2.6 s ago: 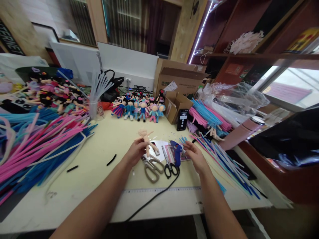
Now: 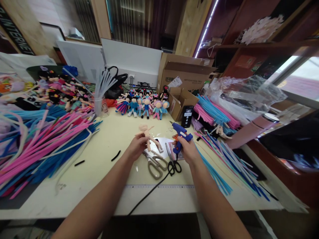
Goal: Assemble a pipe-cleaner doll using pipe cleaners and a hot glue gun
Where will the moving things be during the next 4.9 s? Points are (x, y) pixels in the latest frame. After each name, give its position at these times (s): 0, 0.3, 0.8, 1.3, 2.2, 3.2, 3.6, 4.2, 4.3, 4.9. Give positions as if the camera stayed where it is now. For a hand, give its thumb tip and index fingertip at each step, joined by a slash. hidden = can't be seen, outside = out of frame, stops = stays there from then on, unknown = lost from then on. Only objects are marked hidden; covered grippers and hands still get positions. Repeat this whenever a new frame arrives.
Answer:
peach pipe-cleaner doll: (147, 135) (146, 135) (149, 137) (150, 137) (155, 141) stops
blue hot glue gun: (181, 133) (177, 132) (175, 136) (172, 138) (171, 136) (163, 130) stops
left hand: (150, 138)/(148, 138) (149, 137)/(146, 137) (152, 139)/(149, 139) (153, 139)/(152, 138) (157, 144)/(159, 141) stops
right hand: (177, 136)/(174, 136) (174, 134)/(171, 135) (170, 139)/(169, 142) (168, 140)/(166, 144) (170, 137)/(166, 136) (183, 122)/(185, 120) (181, 119)/(190, 116) (181, 119)/(191, 116) (181, 120)/(191, 116) (184, 119)/(191, 115)

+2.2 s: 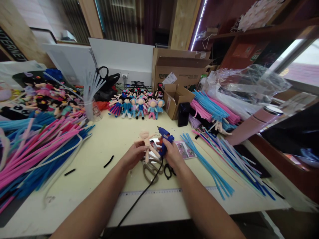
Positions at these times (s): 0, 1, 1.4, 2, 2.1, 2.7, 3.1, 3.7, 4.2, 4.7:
peach pipe-cleaner doll: (148, 144) (147, 145) (146, 145) (147, 145) (147, 145) (146, 145) (145, 144) (147, 145) (150, 147) (142, 140)
blue hot glue gun: (165, 137) (156, 131) (156, 131) (156, 131) (156, 131) (156, 131) (156, 131) (157, 133) (161, 135) (168, 132)
left hand: (150, 147)/(152, 144) (149, 150)/(150, 142) (148, 149)/(150, 141) (148, 150)/(151, 141) (149, 150)/(151, 141) (148, 149)/(150, 142) (148, 149)/(150, 139) (150, 151)/(153, 142) (152, 152)/(155, 143) (145, 144)/(146, 140)
right hand: (164, 138)/(161, 138) (178, 121)/(181, 119) (178, 118)/(187, 114) (178, 117)/(188, 113) (178, 118)/(187, 113) (181, 117)/(188, 113) (168, 130)/(167, 127) (155, 144)/(152, 140) (157, 141)/(154, 139) (166, 136)/(160, 131)

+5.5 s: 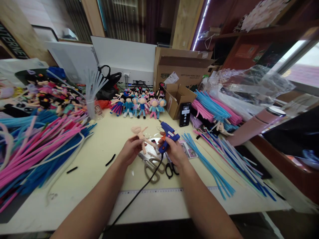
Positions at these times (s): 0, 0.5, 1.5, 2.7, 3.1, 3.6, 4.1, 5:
blue hot glue gun: (169, 132) (167, 134) (166, 134) (165, 134) (165, 134) (164, 135) (165, 136) (161, 141)
right hand: (165, 137)/(162, 133) (164, 138)/(160, 135) (163, 139)/(158, 136) (162, 140)/(157, 136) (161, 140)/(157, 137) (161, 141)/(157, 137) (159, 142)/(157, 138) (156, 144)/(154, 149)

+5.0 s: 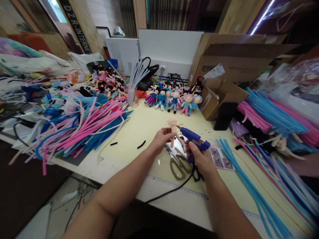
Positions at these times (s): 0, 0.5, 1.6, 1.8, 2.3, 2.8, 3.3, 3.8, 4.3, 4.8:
peach pipe-cleaner doll: (174, 130) (174, 130) (181, 138) (184, 141) (185, 143) (176, 135) (173, 132) (171, 129) stops
blue hot glue gun: (194, 139) (199, 136) (205, 134) (205, 134) (207, 134) (204, 135) (196, 138) stops
left hand: (177, 134)/(176, 131) (177, 134)/(177, 131) (183, 144)/(175, 141) (186, 148)/(179, 145) (186, 147)/(185, 142) (177, 131)/(173, 133) (173, 127)/(171, 130) (172, 126)/(169, 126) (175, 131)/(171, 127) (174, 129)/(170, 128)
right hand: (189, 141)/(185, 145) (194, 140)/(189, 142) (191, 140)/(196, 134) (192, 140)/(197, 134) (197, 137)/(198, 134) (200, 138)/(194, 138) (191, 143)/(187, 144) stops

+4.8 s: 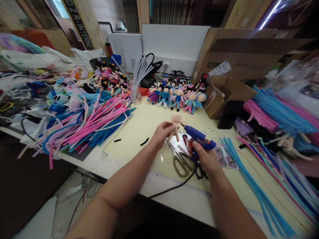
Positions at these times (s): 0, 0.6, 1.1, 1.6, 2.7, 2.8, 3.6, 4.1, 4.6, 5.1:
left hand: (178, 126)/(174, 125) (179, 128)/(176, 126) (180, 131)/(178, 129) (181, 131)/(177, 129) (181, 132)/(178, 129) stops

